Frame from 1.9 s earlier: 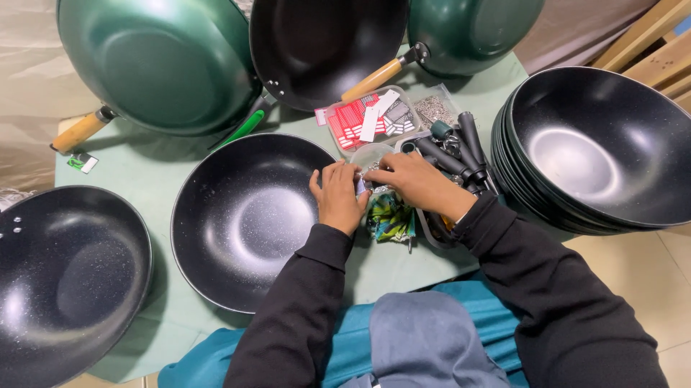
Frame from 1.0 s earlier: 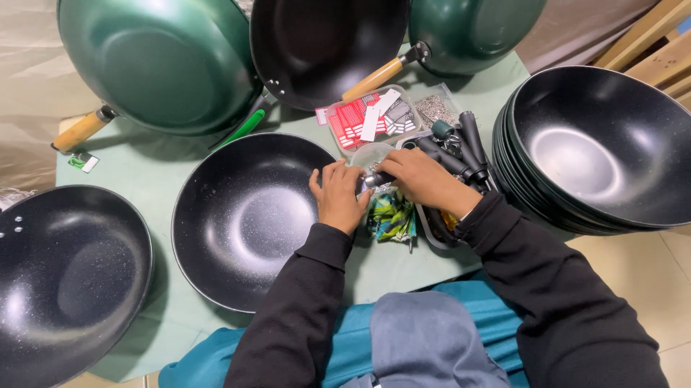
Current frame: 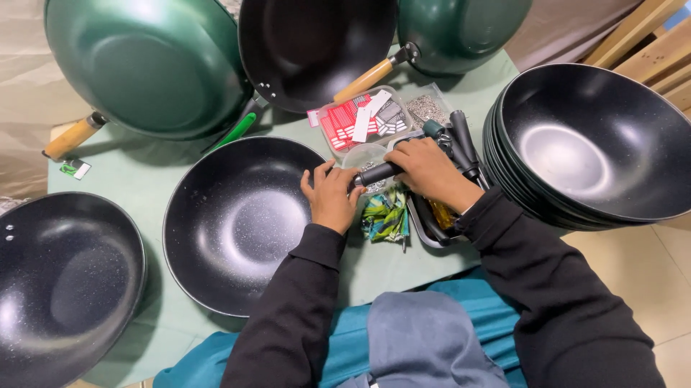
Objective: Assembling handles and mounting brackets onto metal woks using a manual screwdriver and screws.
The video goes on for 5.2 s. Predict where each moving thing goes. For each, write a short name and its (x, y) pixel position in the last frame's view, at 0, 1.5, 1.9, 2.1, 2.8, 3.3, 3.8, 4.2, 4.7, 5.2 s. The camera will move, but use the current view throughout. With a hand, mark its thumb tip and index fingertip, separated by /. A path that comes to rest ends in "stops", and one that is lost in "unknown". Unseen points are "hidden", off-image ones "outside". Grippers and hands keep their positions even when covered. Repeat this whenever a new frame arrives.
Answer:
right hand: (397, 179)/(390, 160) (391, 185)/(384, 170) (398, 182)/(390, 166) (396, 183)/(390, 167) (393, 184)/(387, 168) (393, 183)/(384, 167) (395, 184)/(387, 167) (392, 183)/(385, 169) (393, 185)/(384, 168) (431, 142)/(430, 127)

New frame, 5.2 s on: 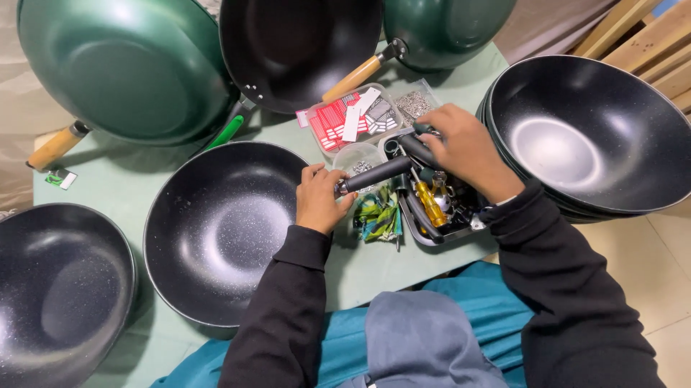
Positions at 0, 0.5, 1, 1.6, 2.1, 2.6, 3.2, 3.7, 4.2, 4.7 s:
dark green handle end cap: hidden hidden hidden hidden hidden (382, 172) (311, 205) (270, 193) (246, 184) (219, 175)
long metal eye bolt: hidden hidden hidden hidden hidden hidden hidden (307, 185) (300, 176) (307, 162)
left hand: (354, 198)/(345, 182) (352, 198)/(344, 181) (355, 196)/(347, 177) (359, 193)/(349, 174) (407, 222)/(400, 203) (369, 174)/(376, 165) (322, 217)/(308, 196) (278, 204)/(264, 182) (255, 193)/(241, 172) (200, 176)/(214, 164)
right hand: (420, 140)/(418, 125) (418, 184)/(417, 168) (409, 200)/(401, 180) (409, 197)/(405, 181) (430, 198)/(429, 172) (387, 187)/(381, 154) (332, 202)/(322, 194) (338, 182)/(336, 192) (341, 177)/(338, 187) (355, 165)/(347, 172)

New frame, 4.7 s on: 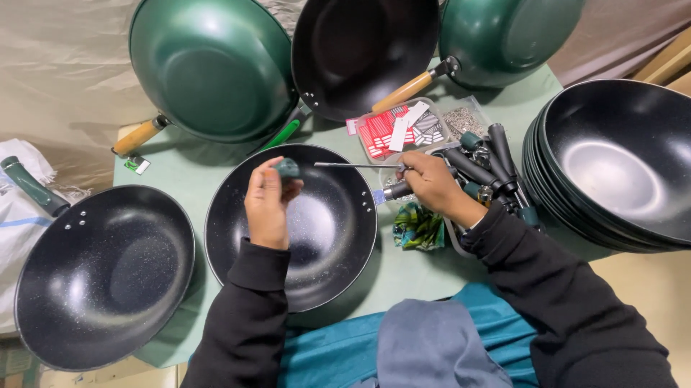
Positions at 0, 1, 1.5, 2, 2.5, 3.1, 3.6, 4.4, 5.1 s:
dark green handle end cap: (286, 170) (309, 184) (323, 212) (333, 222) (346, 227) (303, 205) (320, 206) (287, 194) (290, 180)
long metal eye bolt: (362, 166) (378, 144) (351, 170) (372, 182) (379, 183) (346, 176) (333, 187) (338, 172) (340, 179)
left hand: (270, 170)/(282, 161) (321, 186)/(310, 168) (301, 179)/(307, 167) (326, 195)/(339, 196) (343, 203)/(358, 200) (297, 175)/(306, 166) (343, 193)/(345, 181) (269, 184)/(283, 168) (281, 174)/(272, 160)
right hand: (407, 173)/(398, 179) (409, 172)/(403, 176) (392, 179)/(384, 180) (394, 177)/(389, 169) (397, 170)/(386, 169) (389, 176)/(381, 172) (370, 209)/(361, 203) (389, 179)/(382, 173) (393, 174)/(383, 172)

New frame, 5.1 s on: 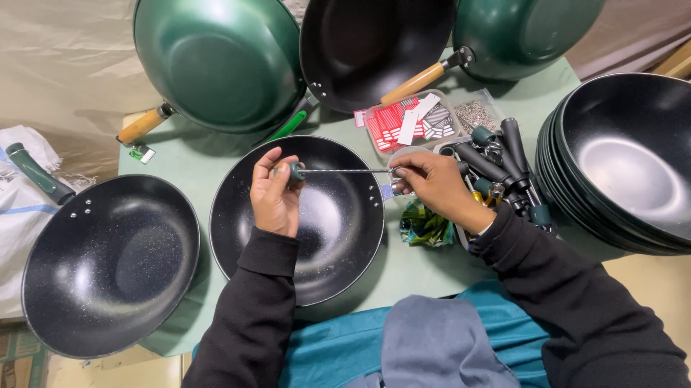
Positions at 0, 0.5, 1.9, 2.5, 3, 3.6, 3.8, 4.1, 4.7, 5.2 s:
dark green handle end cap: (295, 172) (329, 177) (407, 192) (536, 148) hidden hidden hidden (482, 165) (477, 164) (477, 165)
long metal eye bolt: (345, 171) (348, 179) (375, 195) (497, 145) (502, 159) (475, 166) hidden hidden hidden hidden
left hand: (286, 165)/(277, 151) (336, 180)/(300, 149) (390, 189)/(397, 186) (391, 199)/(384, 180) (395, 210)/(386, 184) (391, 208)/(384, 183) stops
right hand: (401, 168)/(390, 165) (393, 179)/(383, 174) (395, 203)/(388, 180) (524, 149)/(524, 145) (530, 157)/(529, 154) (479, 166)/(482, 164) (470, 168)/(470, 166) (471, 178)/(467, 158) (468, 178)/(464, 156) (470, 176)/(463, 154)

